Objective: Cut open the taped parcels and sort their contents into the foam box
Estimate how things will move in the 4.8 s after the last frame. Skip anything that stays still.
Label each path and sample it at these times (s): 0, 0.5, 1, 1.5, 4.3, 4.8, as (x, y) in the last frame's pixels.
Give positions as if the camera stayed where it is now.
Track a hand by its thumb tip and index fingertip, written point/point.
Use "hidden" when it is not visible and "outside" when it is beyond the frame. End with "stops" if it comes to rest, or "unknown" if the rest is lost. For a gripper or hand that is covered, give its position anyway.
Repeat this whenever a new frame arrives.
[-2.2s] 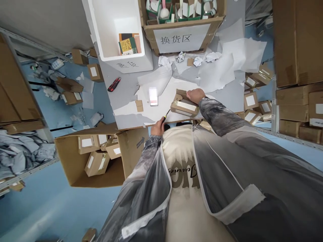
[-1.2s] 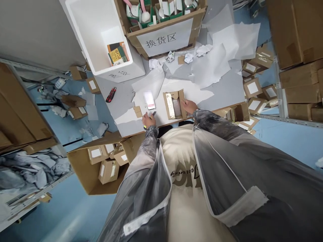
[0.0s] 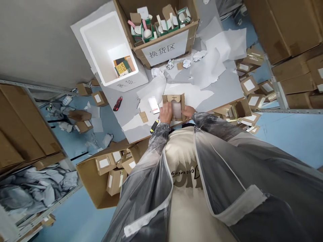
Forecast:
white foam wrap sheet: (177, 110) (177, 110) (177, 110) (177, 110) (215, 58) (228, 74)
left hand: (172, 109)/(170, 103) (185, 102)/(182, 101) (173, 114)/(169, 106) (176, 114)/(173, 105) (176, 122)/(170, 107) (178, 122)/(168, 108)
right hand: (179, 112)/(181, 113) (182, 111)/(185, 100) (173, 106)/(170, 97) (179, 95)/(181, 96) (219, 57)/(209, 64) unknown

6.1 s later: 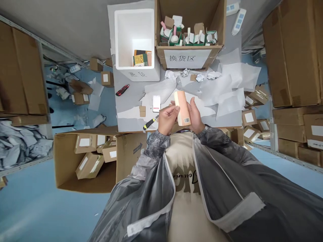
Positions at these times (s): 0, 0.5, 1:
peach-colored book with blue picture: (182, 108) (188, 111) (186, 111)
left hand: (180, 106)/(180, 111) (181, 114)/(183, 112) (178, 118)/(181, 112)
right hand: (191, 94)/(174, 96) (202, 97)/(178, 97) (192, 99)/(173, 100)

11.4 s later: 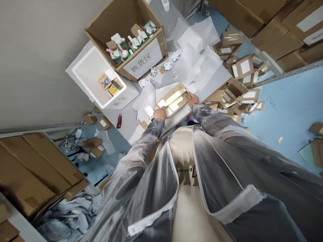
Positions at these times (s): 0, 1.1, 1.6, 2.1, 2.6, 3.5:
yellow and black utility knife: (155, 117) (164, 119) (163, 119) (168, 125) (164, 121) (173, 126)
long cardboard parcel with yellowish tape: hidden (173, 103) (173, 103) (173, 102) (178, 97) (178, 97)
left hand: (164, 113)/(164, 110) (165, 122)/(163, 117) (164, 121)/(161, 117) (168, 128)/(166, 123) (165, 122)/(163, 117) (173, 126)/(170, 124)

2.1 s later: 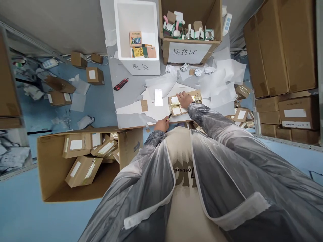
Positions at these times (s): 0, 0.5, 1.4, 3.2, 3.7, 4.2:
yellow and black utility knife: (168, 118) (167, 113) (170, 123) (156, 116) stops
left hand: (168, 121)/(168, 116) (169, 114)/(168, 109) (172, 122)/(170, 119) (176, 102)/(167, 98) (178, 110)/(174, 98) (181, 121)/(179, 123)
right hand: (178, 106)/(176, 93) (193, 98)/(200, 101) (188, 106)/(187, 100) (188, 93)/(187, 93) unknown

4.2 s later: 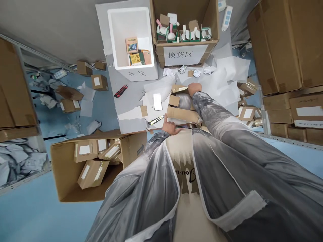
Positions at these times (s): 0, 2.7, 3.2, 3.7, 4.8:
white foam wrap sheet: (185, 101) (193, 103) (181, 107) (176, 102) (192, 109)
left hand: (180, 125)/(178, 127) (185, 113)/(181, 105) (174, 102)/(168, 91) unknown
right hand: (189, 87)/(192, 88) (206, 93)/(204, 96) unknown

